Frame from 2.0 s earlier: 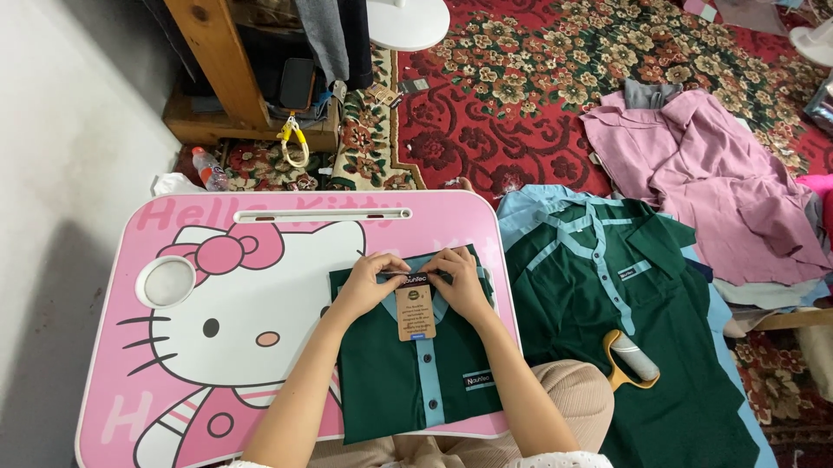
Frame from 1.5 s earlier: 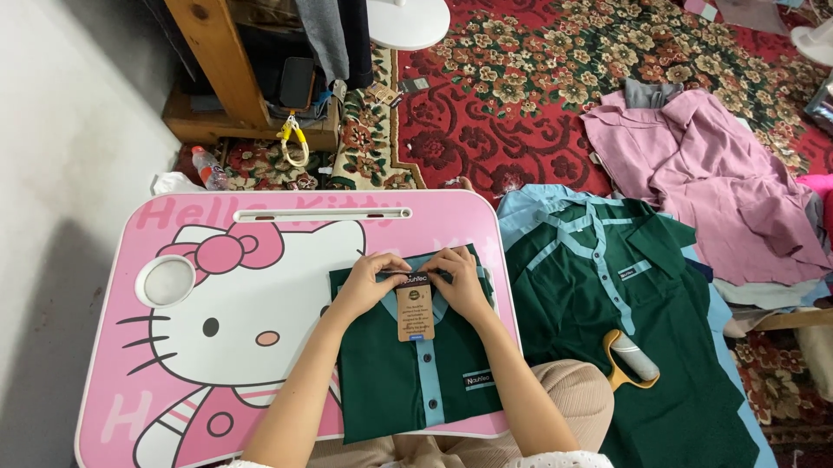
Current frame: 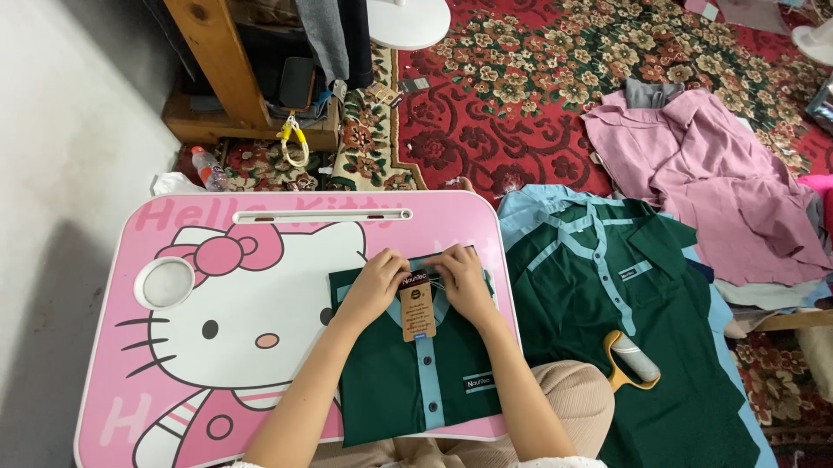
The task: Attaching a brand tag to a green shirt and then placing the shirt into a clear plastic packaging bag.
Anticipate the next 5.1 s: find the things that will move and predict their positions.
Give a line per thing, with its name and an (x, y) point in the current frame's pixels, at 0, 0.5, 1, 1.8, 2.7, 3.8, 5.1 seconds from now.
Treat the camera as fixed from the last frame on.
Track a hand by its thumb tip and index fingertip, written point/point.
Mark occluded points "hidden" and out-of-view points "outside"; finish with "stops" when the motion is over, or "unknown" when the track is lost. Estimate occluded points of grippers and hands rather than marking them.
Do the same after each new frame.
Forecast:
brown cardboard brand tag with string: (418, 312) (420, 313) (423, 307) (401, 307) (420, 318) (421, 313) (419, 306)
left hand: (407, 271)/(407, 275) (408, 273)/(405, 275) (406, 270)/(404, 275) (404, 276)/(411, 280) (391, 272)/(395, 285) (399, 279)/(402, 262) (390, 262)/(399, 257)
right hand: (440, 265)/(427, 266) (436, 289)/(438, 282) (432, 283)/(434, 281) (422, 278)/(428, 277) (426, 279)/(429, 278) (430, 278)/(430, 276) (426, 272)/(431, 269)

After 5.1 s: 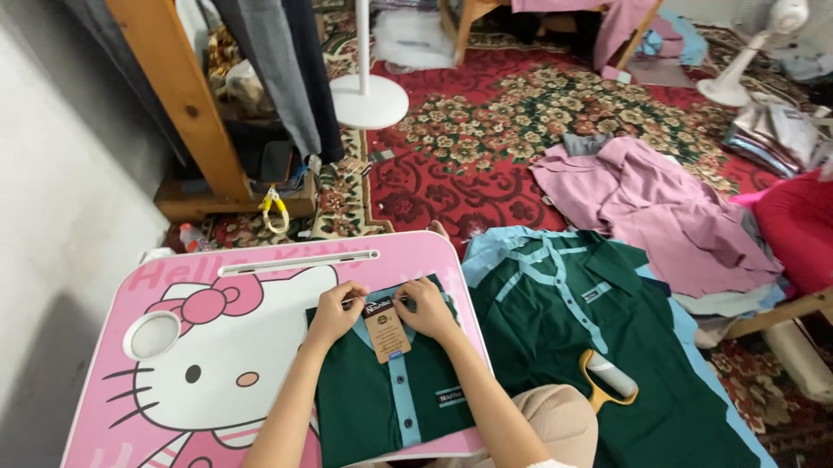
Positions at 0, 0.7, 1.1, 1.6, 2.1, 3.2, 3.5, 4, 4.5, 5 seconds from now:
brown cardboard brand tag with string: (387, 334) (398, 376) (398, 381) (392, 382) (380, 400) (284, 423) stops
folded green shirt: (391, 374) (391, 374) (391, 374) (391, 374) (391, 374) (405, 351) (401, 334) (399, 333) (399, 330) (393, 320)
pink Hello Kitty lap table: (277, 363) (277, 363) (277, 363) (277, 363) (277, 363) (283, 355) (282, 347) (280, 346) (280, 345) (272, 340)
left hand: (359, 301)/(367, 295) (361, 300)/(369, 296) (359, 301)/(368, 297) (360, 304)/(368, 298) (360, 305)/(370, 299) (106, 456)/(70, 464) (111, 453)/(76, 464) (107, 456)/(72, 466) (108, 459)/outside (113, 462)/outside
right hand: (393, 306)/(397, 302) (399, 308)/(405, 306) (399, 309)/(405, 309) (402, 306)/(408, 304) (407, 302)/(409, 300) (475, 311)/(488, 336) (470, 289)/(482, 313) (469, 287)/(482, 311) (467, 281)/(481, 303) (463, 268)/(476, 288)

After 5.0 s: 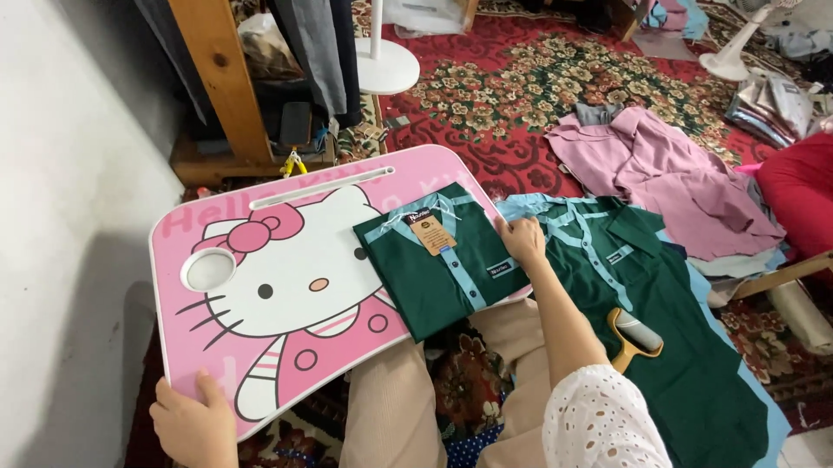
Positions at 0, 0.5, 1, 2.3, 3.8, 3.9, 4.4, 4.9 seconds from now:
folded green shirt: (442, 261) (442, 260) (443, 259) (446, 264) (444, 333) (442, 333) (442, 330) (446, 325)
pink Hello Kitty lap table: (341, 272) (340, 271) (344, 271) (350, 275) (340, 315) (339, 315) (336, 314) (342, 303)
left hand: (203, 375)/(166, 386) (203, 375)/(167, 386) (202, 376)/(167, 388) (166, 408)/(191, 374) (109, 442)/(128, 436) (105, 441)/(120, 435) (311, 334)/(307, 300) (420, 266)/(419, 251)
right hand: (500, 219)/(510, 239) (499, 218)/(509, 238) (500, 219)/(510, 238) (506, 227)/(508, 243) (521, 294)/(524, 313) (520, 294)/(522, 313) (515, 292)/(525, 309) (347, 227)/(342, 235)

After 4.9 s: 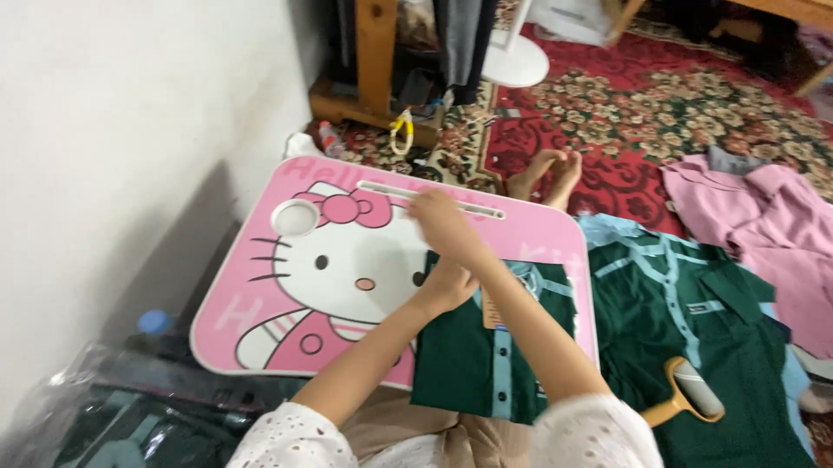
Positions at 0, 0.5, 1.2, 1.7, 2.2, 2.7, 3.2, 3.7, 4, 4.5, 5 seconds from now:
brown cardboard brand tag with string: (492, 312) (492, 312) (525, 311) (530, 311) (538, 310) (543, 308) (525, 310) (521, 312) (521, 310) (539, 304) (541, 316)
left hand: (483, 272)/(486, 256) (472, 277)/(475, 260) (474, 275)/(474, 270) (475, 270)/(472, 271) (480, 263)/(481, 261) (484, 265)/(483, 265) (482, 271)/(487, 268) (482, 291)/(489, 275) (475, 287)/(491, 277) (477, 280)/(491, 280) (480, 275)/(493, 273)
right hand: (421, 214)/(413, 220) (329, 219)/(313, 220) (510, 289)/(511, 279) (515, 280)/(514, 279) (524, 273)/(521, 280) (534, 253)/(527, 272) (516, 261)/(511, 279) (506, 280)/(498, 271) (509, 271)/(505, 265) (517, 266)/(518, 254) (497, 276)/(496, 270)

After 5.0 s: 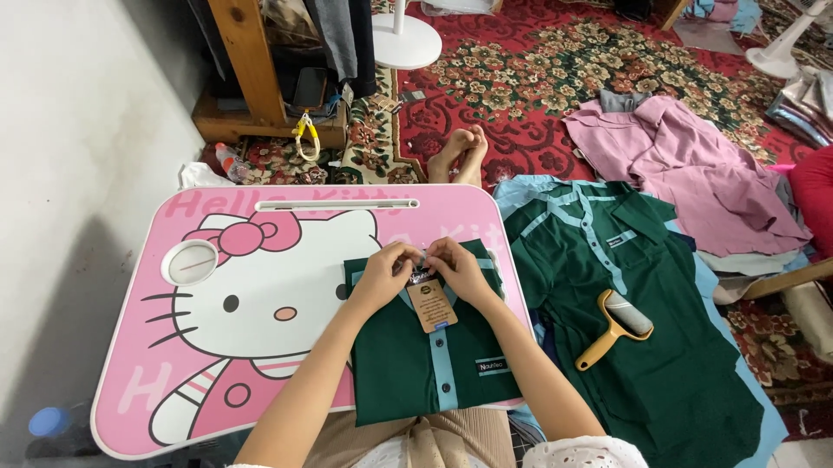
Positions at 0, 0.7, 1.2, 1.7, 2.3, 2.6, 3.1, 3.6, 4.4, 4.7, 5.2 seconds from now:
brown cardboard brand tag with string: (432, 306) (431, 304) (431, 301) (421, 310) (421, 308) (421, 306) (412, 302) stops
left hand: (410, 263)/(421, 258) (412, 257)/(419, 246) (421, 271)/(415, 227) (427, 289)/(427, 249) (419, 265)/(423, 263) (417, 267)/(419, 263) (418, 270)/(418, 268) (423, 270)/(421, 258) (420, 262)/(421, 264) stops
right hand: (429, 259)/(426, 253) (415, 275)/(419, 269) (423, 264)/(423, 265) (422, 260)/(425, 264) (425, 259)/(425, 261) (430, 254)/(427, 260) (438, 248)/(432, 248) (431, 251)/(428, 252) stops

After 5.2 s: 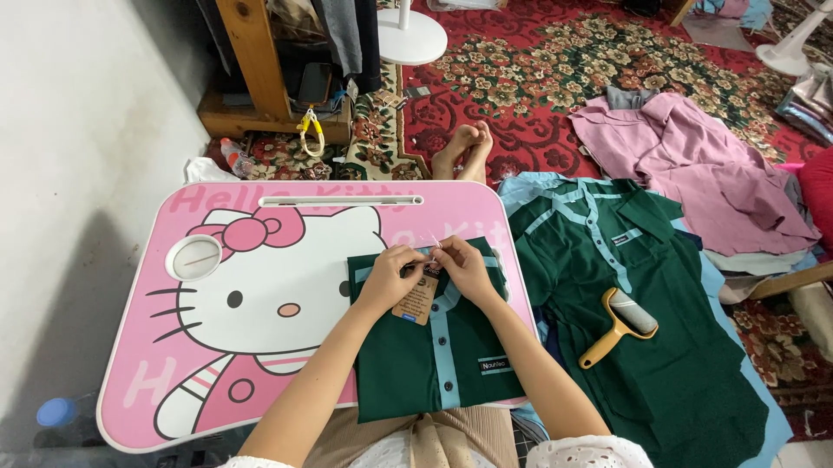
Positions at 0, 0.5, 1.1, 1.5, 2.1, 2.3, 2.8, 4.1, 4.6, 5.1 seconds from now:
right hand: (435, 250)/(433, 248) (434, 250)/(432, 249) (434, 249)/(437, 251) (435, 248)/(440, 252) (435, 249)/(436, 252) (432, 250)/(437, 251) (431, 253)/(436, 253) (434, 263)/(440, 258) (438, 264)/(434, 261) (429, 269)/(432, 263)

